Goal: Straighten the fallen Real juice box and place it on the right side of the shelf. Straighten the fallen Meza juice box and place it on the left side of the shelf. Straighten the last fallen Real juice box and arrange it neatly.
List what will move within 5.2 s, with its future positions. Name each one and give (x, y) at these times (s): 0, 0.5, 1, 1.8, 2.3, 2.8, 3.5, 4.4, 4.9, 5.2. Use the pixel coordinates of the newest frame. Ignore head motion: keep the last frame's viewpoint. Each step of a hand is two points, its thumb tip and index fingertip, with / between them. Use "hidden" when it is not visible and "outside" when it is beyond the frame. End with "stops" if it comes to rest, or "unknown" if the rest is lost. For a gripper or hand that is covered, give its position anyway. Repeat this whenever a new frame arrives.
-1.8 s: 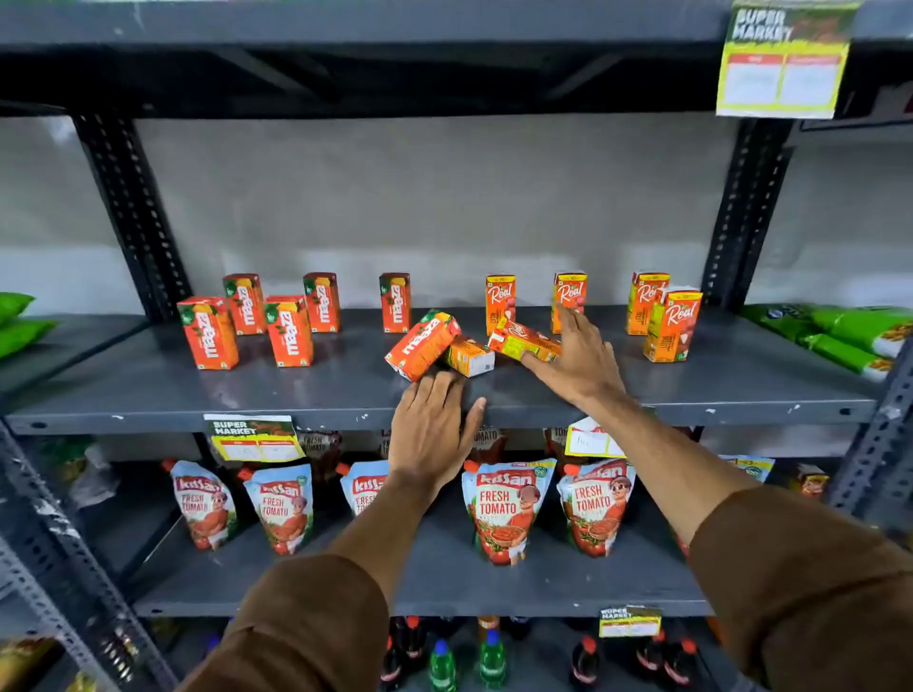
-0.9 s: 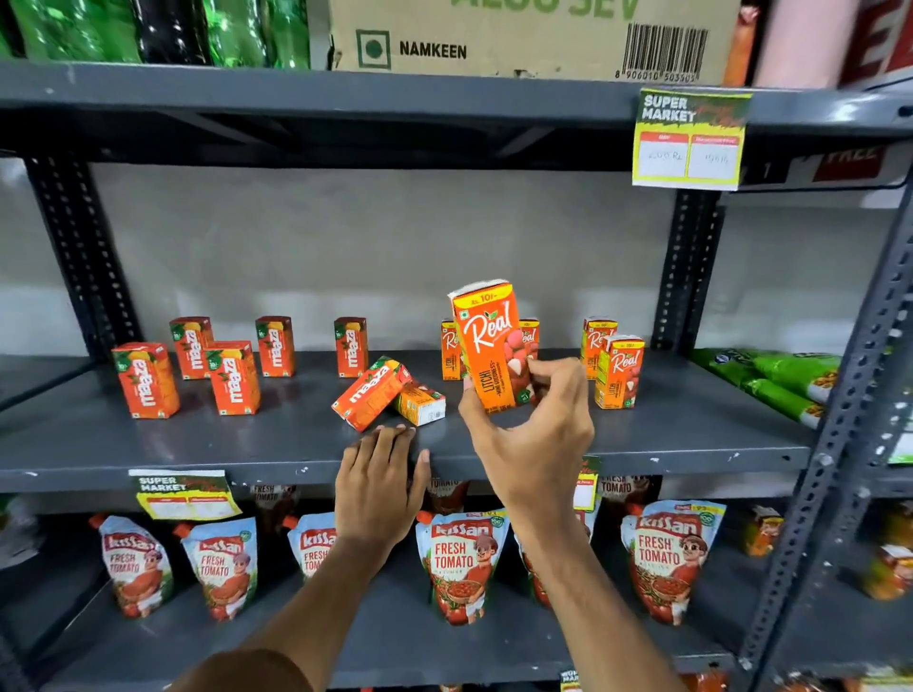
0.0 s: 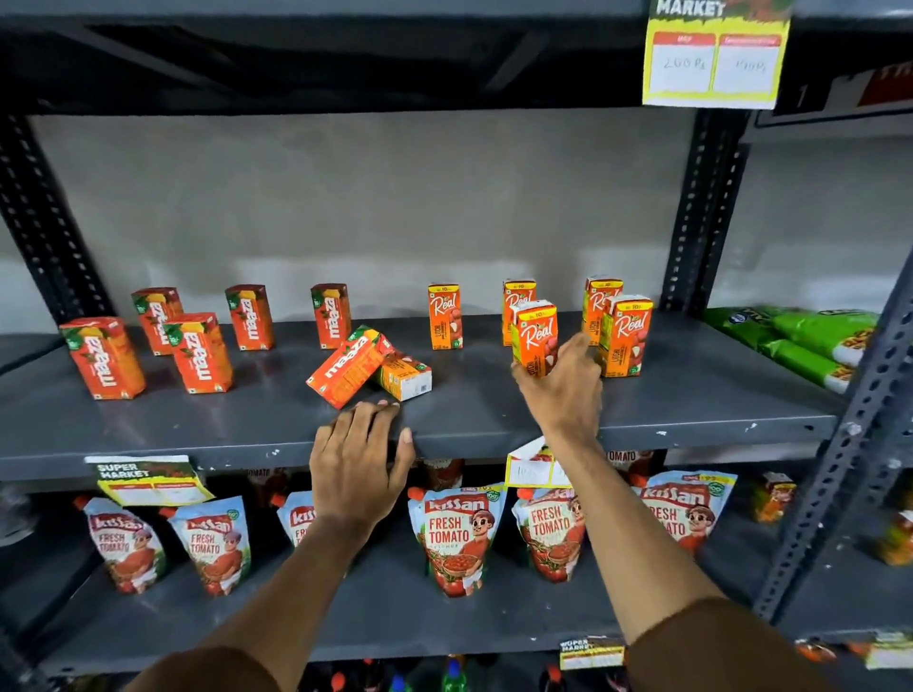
red-orange Maaza juice box: (349, 367) (349, 367) (345, 366) (212, 323) (296, 345) (301, 356) stops
slim orange Real juice box: (404, 377) (404, 377) (404, 377) (404, 377) (404, 377) (404, 377) (386, 368) (379, 295) (445, 338) (437, 344)
left hand: (400, 424)/(382, 406) (358, 423)/(339, 398) (261, 413)/(266, 426) (258, 417)/(265, 423) (261, 415)/(266, 424) (261, 417)/(267, 424) (364, 411)/(360, 425) (372, 423)/(362, 420) (367, 417)/(365, 424) (367, 417)/(365, 421)
right hand: (511, 359)/(561, 346) (456, 352)/(528, 328) (340, 368)/(341, 390) (197, 349)/(242, 318) (293, 360)/(312, 344) (298, 373)/(318, 356) (376, 389)/(403, 389) (352, 324)/(418, 316) (419, 357)/(475, 337) (410, 366)/(465, 341)

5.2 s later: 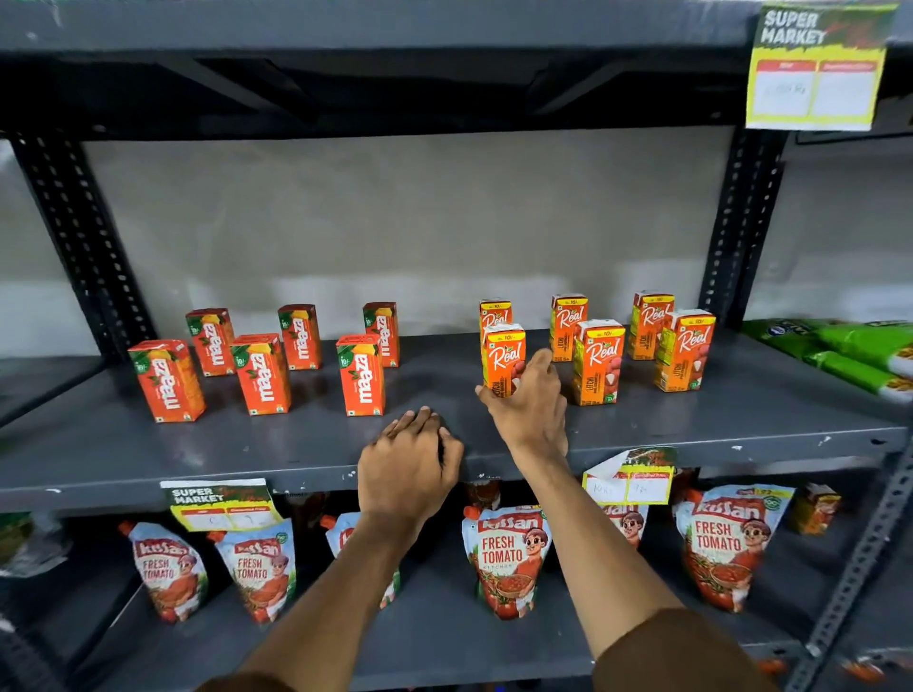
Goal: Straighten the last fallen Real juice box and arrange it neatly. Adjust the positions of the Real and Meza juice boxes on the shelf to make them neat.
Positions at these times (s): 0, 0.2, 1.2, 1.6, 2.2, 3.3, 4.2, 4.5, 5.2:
slim orange Real juice box: (504, 361) (503, 361) (532, 366) (532, 366) (532, 366) (532, 366) (504, 361) stops
left hand: (440, 437)/(432, 440) (441, 437)/(431, 441) (636, 380)/(562, 349) (628, 391)/(560, 359) (627, 388)/(559, 353) (578, 373)/(535, 360) (386, 398)/(334, 385) (394, 397)/(340, 378) (402, 401)/(348, 379)
right hand: (476, 383)/(530, 358) (474, 389)/(530, 360) (657, 379)/(722, 343) (664, 381)/(706, 362) (663, 378)/(705, 359) (594, 364)/(632, 324) (475, 396)/(524, 370) stops

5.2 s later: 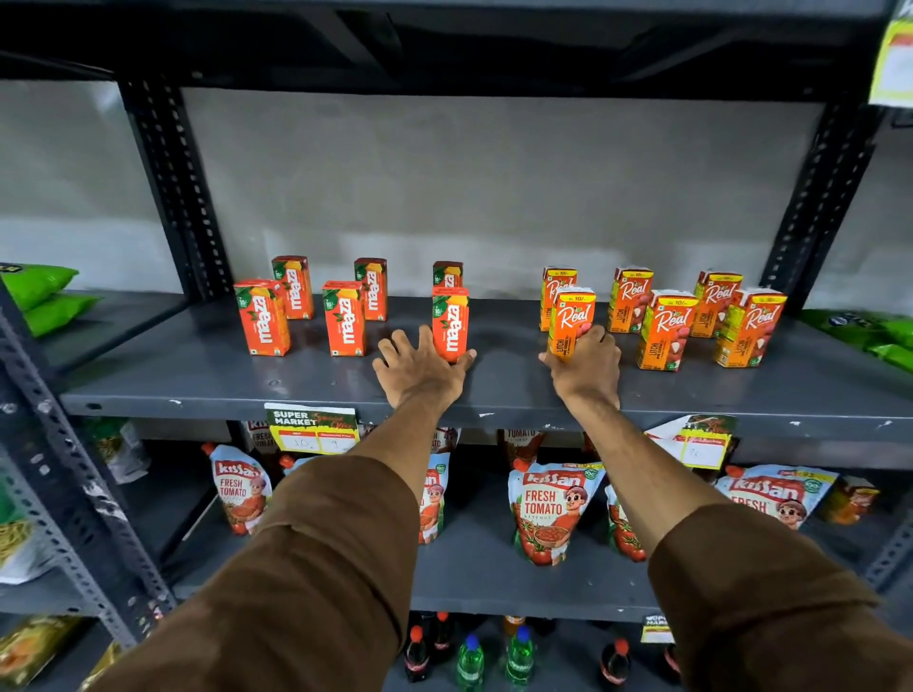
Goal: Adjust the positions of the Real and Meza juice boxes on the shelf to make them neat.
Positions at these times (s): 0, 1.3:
slim orange Real juice box: (571, 322) (525, 324)
left hand: (472, 353)/(421, 330) (287, 340)/(241, 323)
right hand: (538, 351)/(588, 331) (318, 345)/(370, 328)

